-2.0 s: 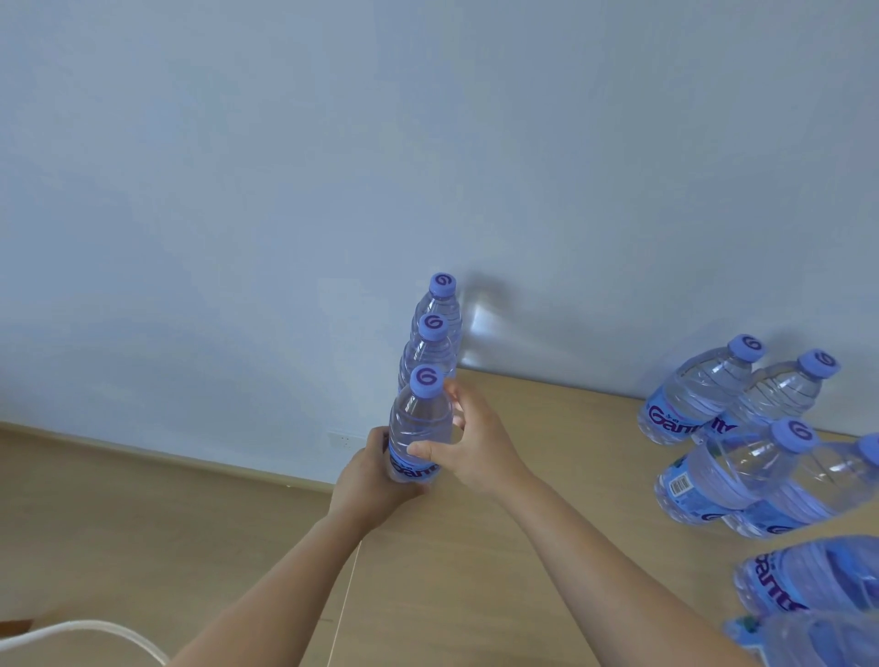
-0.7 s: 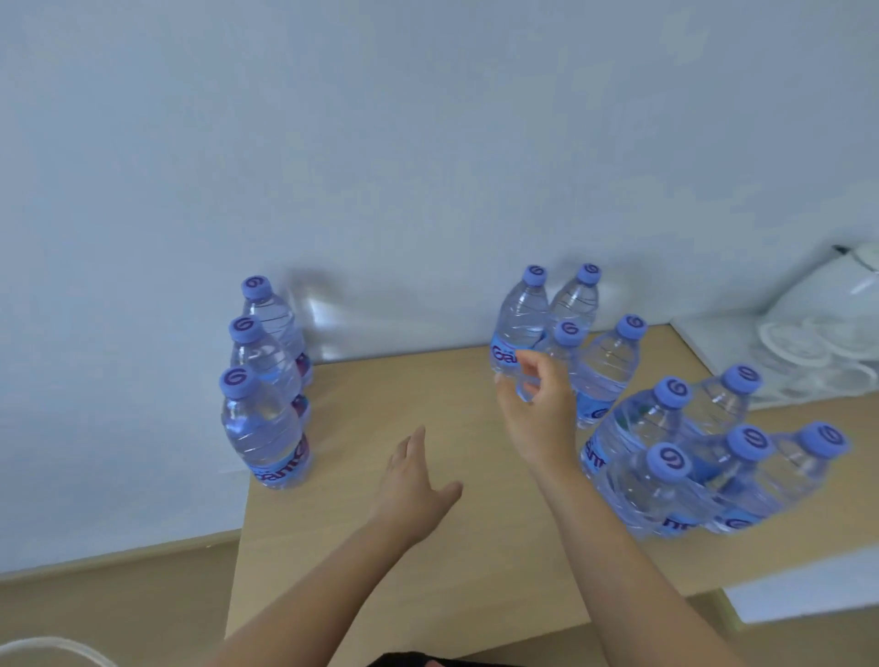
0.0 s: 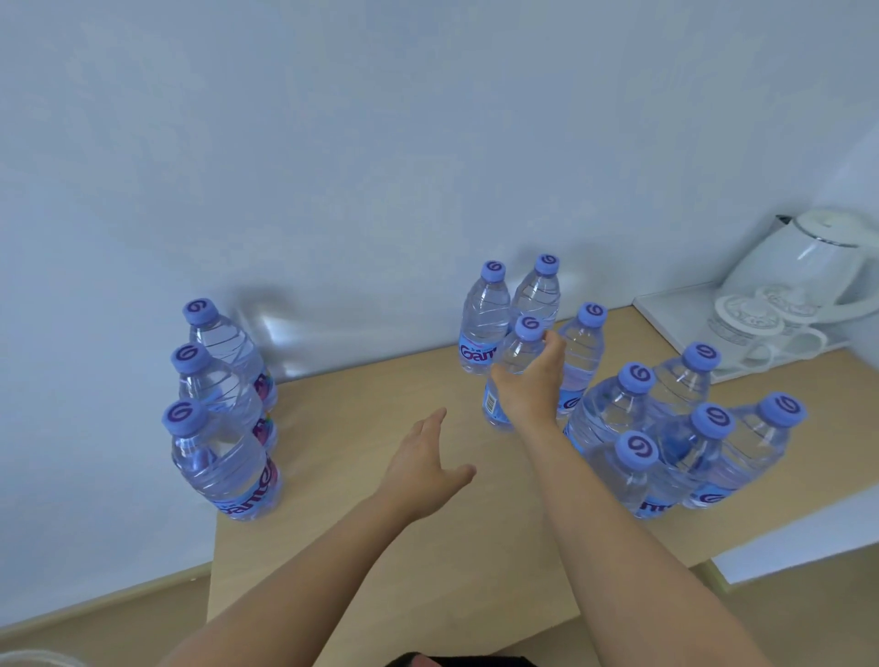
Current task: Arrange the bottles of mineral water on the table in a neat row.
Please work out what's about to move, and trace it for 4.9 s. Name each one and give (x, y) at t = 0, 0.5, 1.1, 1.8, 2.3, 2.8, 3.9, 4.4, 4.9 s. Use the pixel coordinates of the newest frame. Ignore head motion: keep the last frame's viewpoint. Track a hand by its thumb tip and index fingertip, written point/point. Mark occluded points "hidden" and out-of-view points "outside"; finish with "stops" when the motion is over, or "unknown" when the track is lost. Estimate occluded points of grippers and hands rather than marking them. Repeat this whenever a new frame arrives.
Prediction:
clear water bottle with blue cap: (512, 371) (500, 387) (402, 403) (361, 461) (351, 433) (305, 454) (220, 535) stops
left hand: (473, 463)/(440, 402) (449, 475)/(418, 418) (439, 487)/(394, 431) (373, 592)/(400, 508) (389, 545)/(362, 476) (358, 558)/(306, 504) (283, 575)/(229, 555) (282, 560)/(230, 541) (287, 580)/(224, 569)
right hand: (497, 359)/(535, 333) (477, 369)/(517, 350) (363, 392)/(393, 347) (342, 411)/(308, 380) (314, 400)/(318, 376) (256, 431)/(273, 402) (172, 564)/(173, 497) (179, 557)/(175, 497) (218, 531)/(227, 444)

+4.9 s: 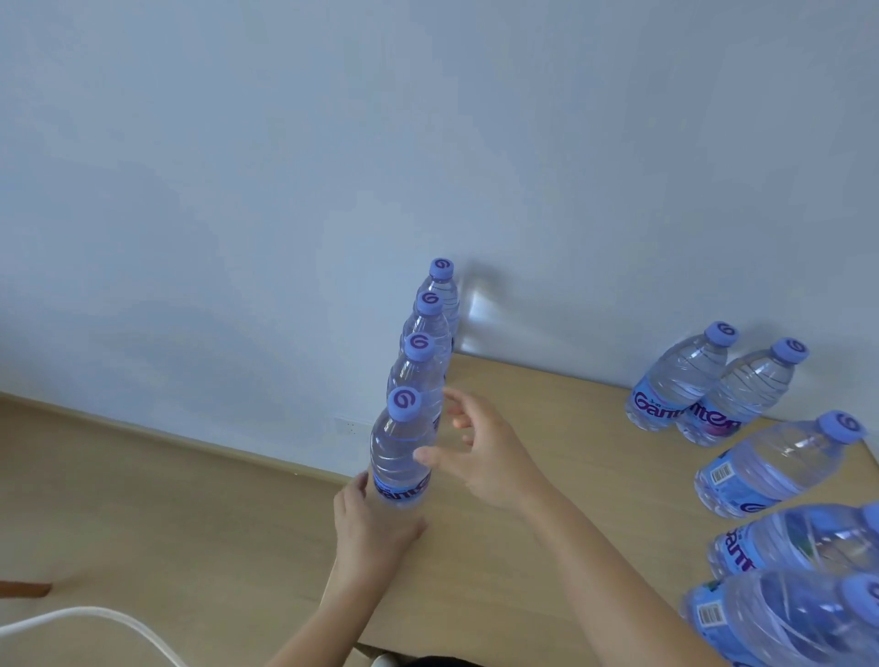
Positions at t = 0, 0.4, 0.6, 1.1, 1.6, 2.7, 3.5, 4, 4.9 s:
clear water bottle with blue cap: (679, 378) (679, 378) (679, 378) (679, 378) (677, 368) (619, 369) (596, 348) (581, 361) (510, 337)
left hand: (424, 517)/(382, 480) (546, 545)/(519, 499) (609, 524)/(589, 475) (648, 476)/(630, 434) (649, 383)/(632, 351) (583, 428)/(557, 375) (591, 450)/(578, 411) (591, 466)/(580, 435) (503, 414)/(487, 386)
right hand: (413, 448)/(435, 383) (569, 420)/(575, 394) (656, 436)/(664, 412) (711, 383)/(724, 371) (683, 354)/(719, 348) (612, 340)/(653, 335) (613, 284)/(650, 288) (589, 308)/(596, 308) (495, 321)/(514, 298)

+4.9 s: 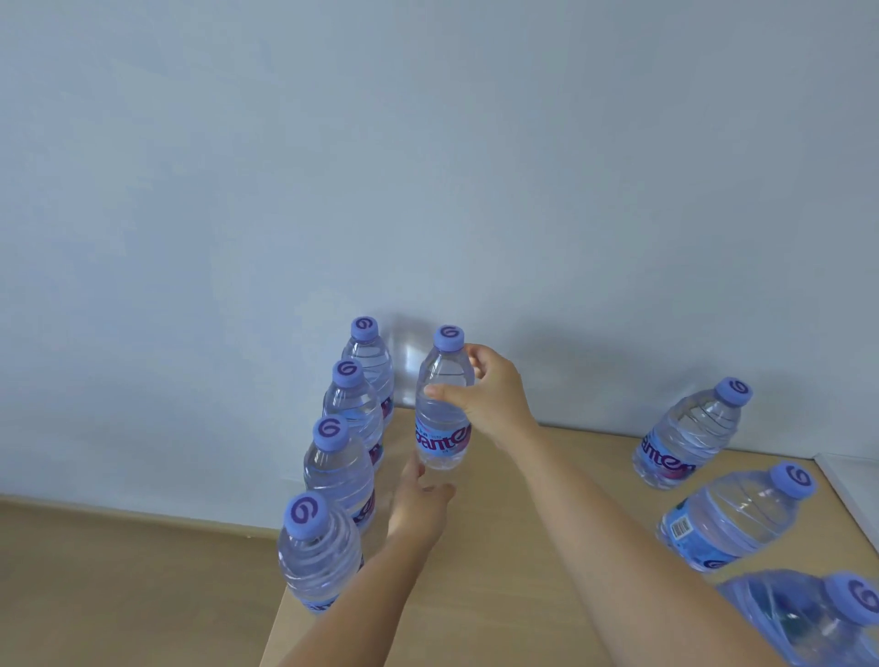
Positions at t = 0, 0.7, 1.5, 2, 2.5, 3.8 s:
clear water bottle with blue cap: (445, 399) (427, 375) (427, 372) (432, 380) stops
clear water bottle with blue cap: (689, 435) (689, 435) (689, 435) (689, 435) (693, 432) (473, 449)
left hand: (447, 483)/(429, 449) (444, 447)/(438, 432) (432, 436)/(429, 431) (513, 477)/(493, 451) (520, 477)/(502, 442) (490, 549)/(457, 502)
right hand: (425, 386)/(447, 354) (409, 379)/(430, 346) (410, 379)/(428, 344) (650, 366)/(683, 352) (668, 399)/(729, 406) (469, 424)/(489, 382)

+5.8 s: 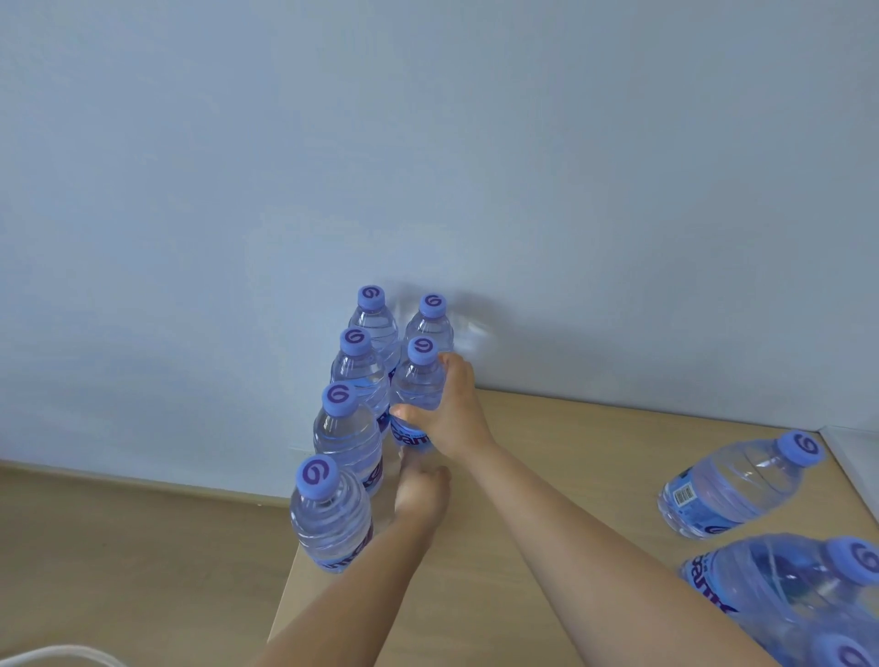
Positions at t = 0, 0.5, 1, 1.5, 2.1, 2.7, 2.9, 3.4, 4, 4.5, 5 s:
clear water bottle with blue cap: (735, 485) (735, 485) (733, 480) (721, 478) (583, 455) (477, 459) (487, 482) (461, 464) (438, 468) (424, 455) (413, 450)
right hand: (391, 407)/(426, 360) (498, 397)/(514, 376) (732, 417)/(766, 396) (732, 463)/(763, 445) (602, 440)/(640, 419) (476, 461)/(468, 386) (487, 484)/(452, 421) (438, 473)/(446, 431) (406, 488)/(436, 434) (397, 460)/(434, 420) (385, 449)/(415, 408)

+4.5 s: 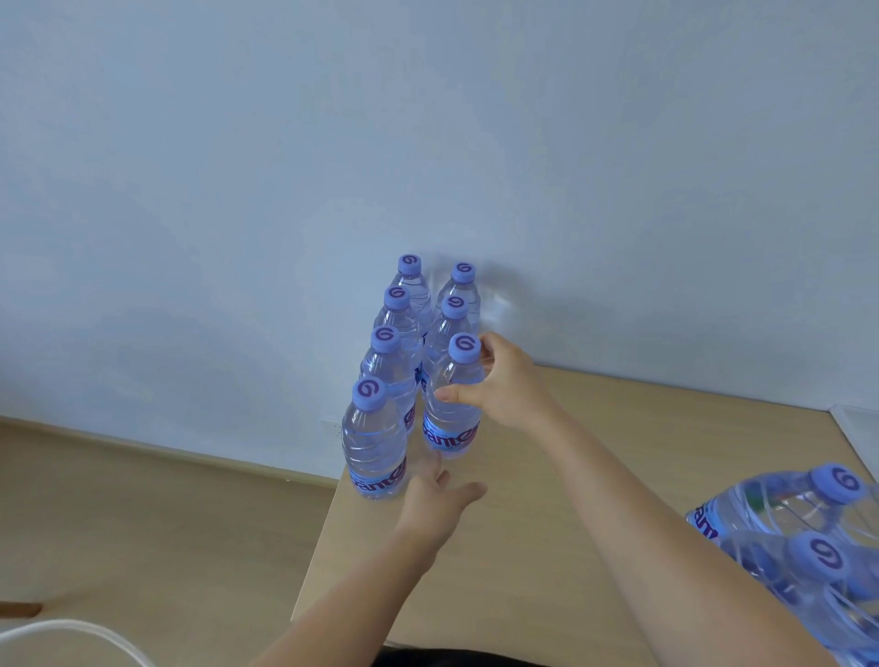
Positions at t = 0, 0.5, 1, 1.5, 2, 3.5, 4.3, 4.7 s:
clear water bottle with blue cap: (780, 567) (780, 567) (780, 567) (780, 567) (833, 621) (522, 519) (449, 454) (434, 451)
left hand: (484, 486)/(437, 447) (492, 483)/(435, 447) (483, 486)/(436, 444) (542, 540)/(503, 471) (695, 652)/(664, 537) (520, 652)/(522, 594) (456, 529)/(429, 490) (438, 526)/(419, 491)
right hand: (433, 391)/(465, 363) (422, 386)/(447, 357) (423, 391)/(447, 356) (595, 400)/(607, 379) (731, 552)/(757, 499) (490, 465)/(510, 412) (421, 446)/(450, 396) (411, 442)/(432, 405)

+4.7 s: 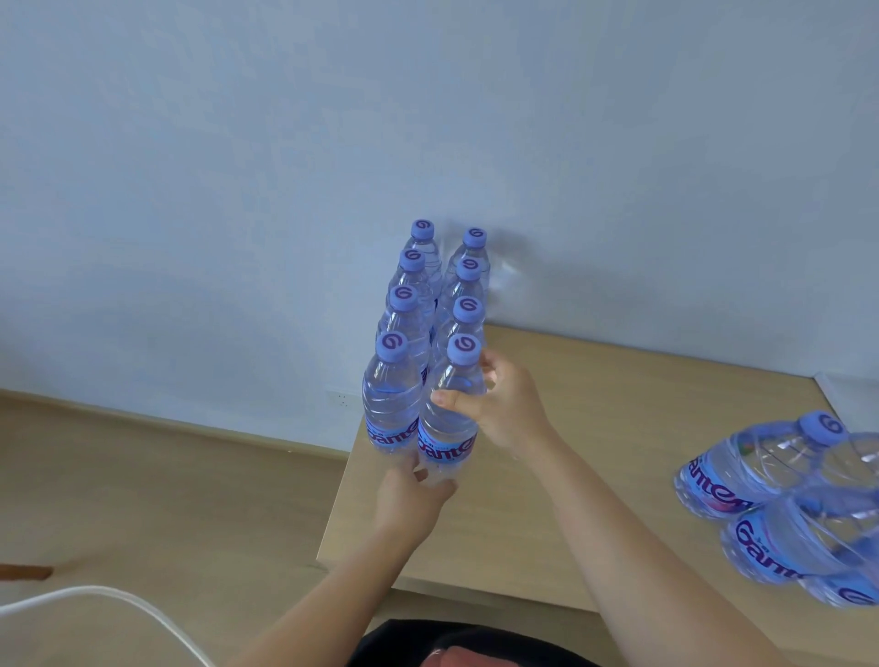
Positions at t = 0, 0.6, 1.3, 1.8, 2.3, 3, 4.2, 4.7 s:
clear water bottle with blue cap: (753, 466) (753, 466) (753, 466) (753, 466) (744, 461) (645, 408) (549, 363) (528, 310)
left hand: (453, 475)/(433, 446) (481, 474)/(457, 461) (500, 507)/(473, 465) (600, 498)/(587, 463) (620, 491)/(616, 468) (621, 496)/(597, 412) (554, 438)/(544, 415) (541, 382)/(521, 364)
right hand: (432, 393)/(450, 360) (435, 397)/(459, 365) (478, 394)/(501, 351) (802, 445)/(846, 426) (759, 423)/(788, 423) (680, 370)/(706, 323) (542, 350)/(552, 303) (518, 305)/(532, 272)

